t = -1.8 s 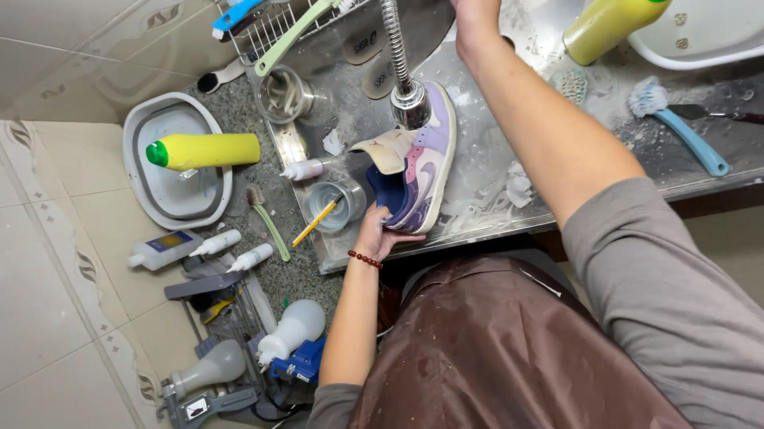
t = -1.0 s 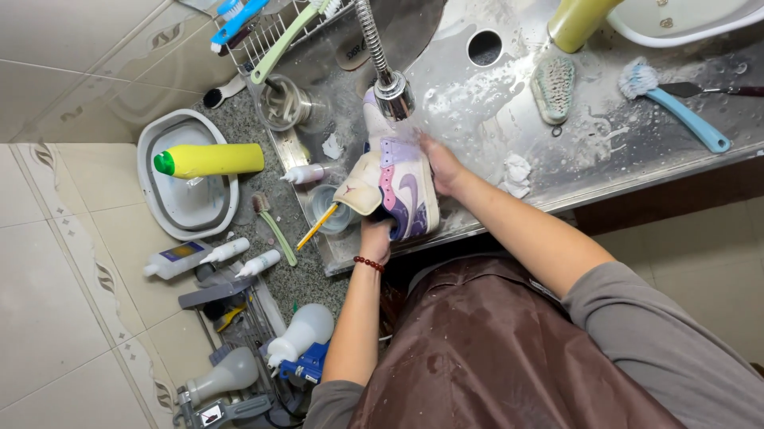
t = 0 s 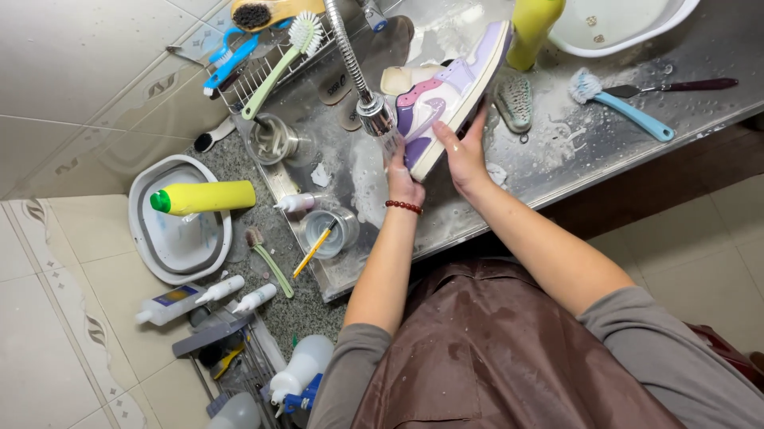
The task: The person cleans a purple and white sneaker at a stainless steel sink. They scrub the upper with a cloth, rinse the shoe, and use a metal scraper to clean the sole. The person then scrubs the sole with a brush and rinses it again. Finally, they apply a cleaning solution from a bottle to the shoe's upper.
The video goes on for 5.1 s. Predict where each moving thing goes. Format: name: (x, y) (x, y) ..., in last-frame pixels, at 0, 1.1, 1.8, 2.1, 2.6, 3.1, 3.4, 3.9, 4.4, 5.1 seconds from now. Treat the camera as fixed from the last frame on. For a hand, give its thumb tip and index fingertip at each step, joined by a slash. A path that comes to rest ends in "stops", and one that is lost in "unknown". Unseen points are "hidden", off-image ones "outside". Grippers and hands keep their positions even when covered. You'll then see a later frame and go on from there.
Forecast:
purple and white sneaker: (448, 98) (396, 141) (459, 125) (475, 126) (450, 139) (448, 144) (435, 148) (426, 138) (420, 147) (389, 175)
left hand: (394, 141)/(398, 128) (348, 175)/(363, 157) (372, 156)/(387, 141) (393, 146)/(402, 132) (383, 155)/(378, 140) (377, 163)/(381, 150) (367, 167)/(372, 149) (370, 169)/(366, 148) (378, 178)/(372, 158) (365, 185)/(357, 171)
right hand: (435, 125)/(471, 91) (413, 132)/(435, 110) (514, 104)/(523, 95) (540, 111)/(543, 104) (522, 125)/(520, 116) (512, 126)/(505, 118) (497, 128)/(489, 123) (485, 114)/(480, 108) (460, 135)/(460, 125) (369, 146)/(372, 124)

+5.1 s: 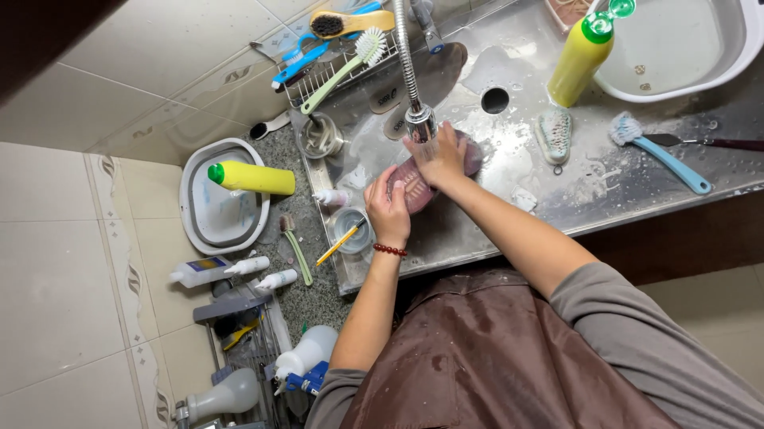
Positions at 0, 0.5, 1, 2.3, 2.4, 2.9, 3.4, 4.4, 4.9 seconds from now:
purple and white sneaker: (423, 179) (445, 171) (482, 132) (425, 168) (422, 170) (423, 173) (434, 171) (440, 160) (441, 160)
metal scraper with dark handle: (707, 142) (707, 142) (707, 142) (452, 181) (412, 138) (469, 182) (482, 169) (480, 190) (480, 189)
left hand: (399, 182)/(394, 168) (433, 207)/(407, 162) (464, 157)/(430, 128) (417, 207)/(386, 172) (416, 209)/(385, 174) (416, 211)/(386, 176) (416, 213)/(394, 176) (426, 201)/(403, 160) (425, 200)/(404, 160)
right hand: (408, 150)/(414, 132) (471, 131)/(478, 124) (642, 150)/(645, 134) (431, 150)/(425, 149) (417, 142)/(412, 140) (432, 143)/(430, 153) (458, 175)/(459, 165) (500, 195)/(483, 185) (496, 202)/(475, 187)

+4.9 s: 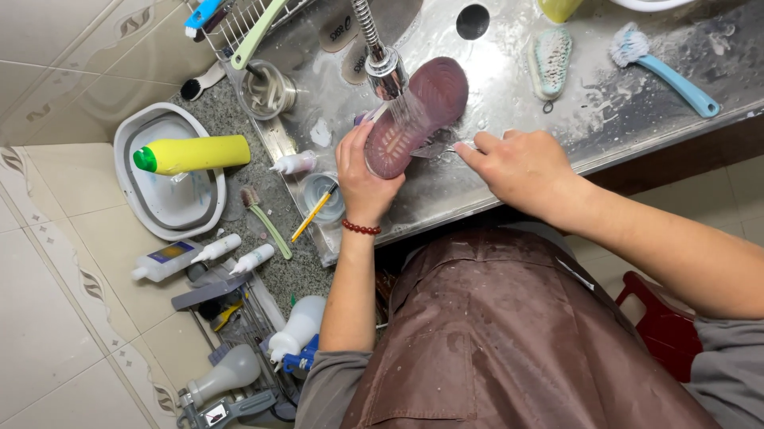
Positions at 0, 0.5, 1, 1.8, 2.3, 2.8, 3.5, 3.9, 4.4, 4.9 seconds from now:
purple and white sneaker: (415, 116) (413, 116) (414, 105) (417, 104) (416, 98) (441, 90) (454, 115) (467, 121) (474, 118) (487, 105)
metal scraper with dark handle: (466, 147) (486, 131) (475, 148) (473, 146) (487, 135) (524, 158) (561, 104) (574, 94) (583, 96) (605, 101)
left hand: (401, 166)/(370, 123) (397, 163)/(364, 120) (399, 153)/(367, 110) (401, 157)/(372, 112) (395, 151)/(363, 105) (412, 141)/(376, 97) (414, 167)/(381, 118) (417, 174)/(391, 121) (431, 169)/(400, 112) (422, 123)/(407, 90)
right hand: (487, 165)/(460, 147) (506, 157)/(479, 137) (483, 158)/(478, 147) (481, 157)/(478, 149) (495, 145)/(498, 144) (526, 167)/(526, 159) (537, 116)/(540, 105) (549, 106)/(545, 90) (559, 105)/(556, 88) (577, 106)/(581, 86)

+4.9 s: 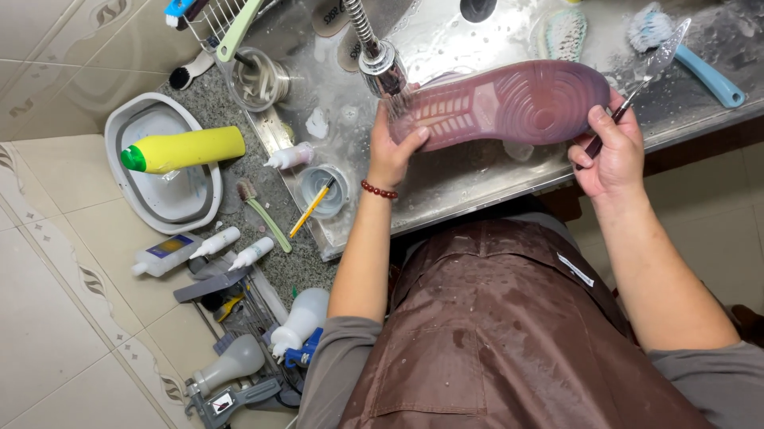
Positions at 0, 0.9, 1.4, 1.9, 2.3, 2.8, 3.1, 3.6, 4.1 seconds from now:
purple and white sneaker: (495, 107) (496, 113) (480, 122) (450, 133) (455, 130) (464, 129) (456, 130) (411, 137) (453, 127)
metal scraper with dark handle: (627, 102) (614, 114) (590, 115) (565, 119) (580, 120) (592, 120) (576, 113) (494, 93) (510, 49)
left hand: (424, 129)/(408, 91) (393, 115)/(414, 88) (386, 135)/(405, 108) (362, 152)/(371, 122) (369, 133)/(367, 117) (387, 132)/(378, 117) (385, 134)/(377, 123) (352, 165)/(345, 158) (445, 165)/(420, 131)
right hand: (595, 108)/(601, 84) (588, 114)/(586, 101) (567, 116)/(564, 104) (542, 127)/(539, 111) (547, 128)/(550, 107) (559, 126)/(562, 105) (548, 121)/(547, 102) (471, 101)/(475, 85) (489, 62)/(480, 42)

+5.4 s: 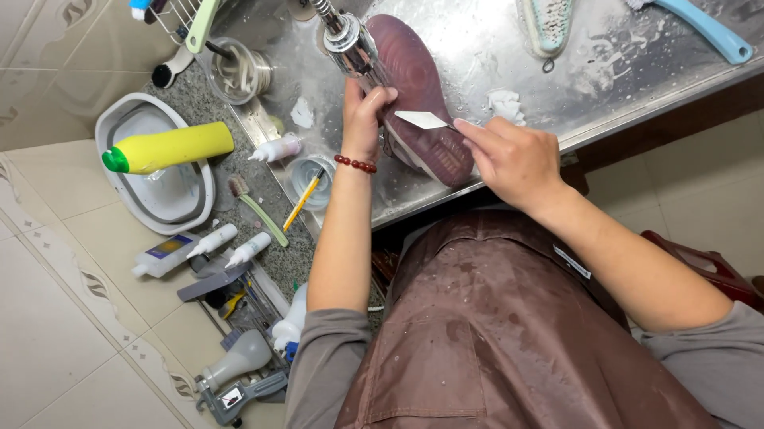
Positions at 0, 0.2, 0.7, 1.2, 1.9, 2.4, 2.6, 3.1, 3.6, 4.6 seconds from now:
purple and white sneaker: (417, 101) (414, 102) (405, 114) (403, 96) (389, 90) (391, 86) (392, 86) (387, 90) (385, 91) (402, 99)
metal scraper with dark handle: (458, 126) (457, 125) (442, 126) (460, 119) (436, 93) (443, 104) (441, 102) (437, 98) (437, 102) (479, 111)
left hand: (386, 91)/(376, 60) (381, 90)/(375, 62) (393, 83)/(374, 56) (366, 78)/(353, 36) (327, 61)/(312, 21) (320, 54)/(306, 20) (322, 55)/(309, 20) (329, 64)/(311, 23) (324, 64)/(308, 19) (321, 86)/(304, 42)
right hand: (470, 144)/(457, 125) (470, 141)/(454, 123) (463, 147)/(438, 129) (481, 143)/(460, 124) (464, 116)/(436, 92) (472, 121)/(437, 98) (471, 118)/(436, 94) (467, 118)/(435, 93) (473, 116)/(435, 96) (487, 130)/(484, 113)

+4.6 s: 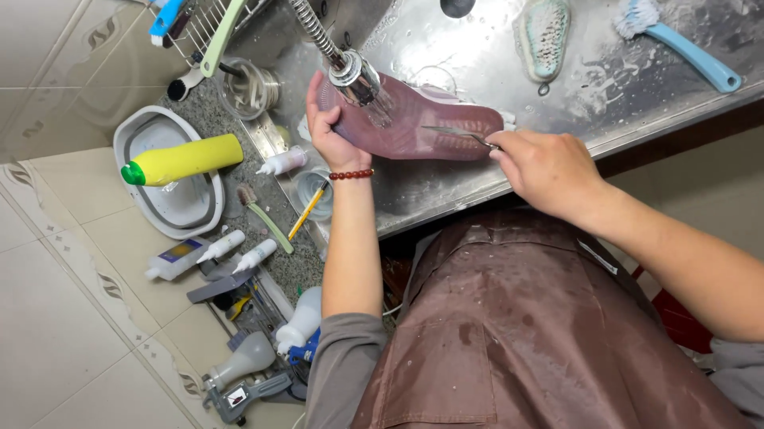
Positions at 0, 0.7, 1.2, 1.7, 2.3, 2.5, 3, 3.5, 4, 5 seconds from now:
purple and white sneaker: (412, 122) (424, 123) (423, 123) (427, 124) (428, 121) (430, 120) (429, 134) (377, 181) (379, 211) (365, 239)
metal scraper with dark handle: (486, 142) (459, 149) (470, 159) (459, 174) (460, 162) (464, 174) (646, 59) stops
pale green oval scrub brush: (544, 39) (544, 39) (544, 39) (544, 39) (544, 39) (544, 39) (544, 39) (423, 82) (397, 118) (386, 152)
left hand: (334, 111)/(318, 69) (354, 126)/(337, 86) (353, 121)/(336, 84) (355, 118)/(338, 84) (352, 116)/(334, 82) (354, 117)/(336, 81) (346, 134)/(333, 112) (321, 193)/(302, 175) (328, 207)/(313, 192) (342, 219)/(321, 204)
right hand: (494, 156)/(492, 139) (464, 162)/(460, 150) (475, 170)/(469, 157) (481, 191)/(471, 172) (483, 183)/(468, 161) (494, 188)/(485, 175) (574, 71)/(599, 35) (428, 106)/(427, 54) (403, 93)/(387, 78) (384, 115)/(368, 92)

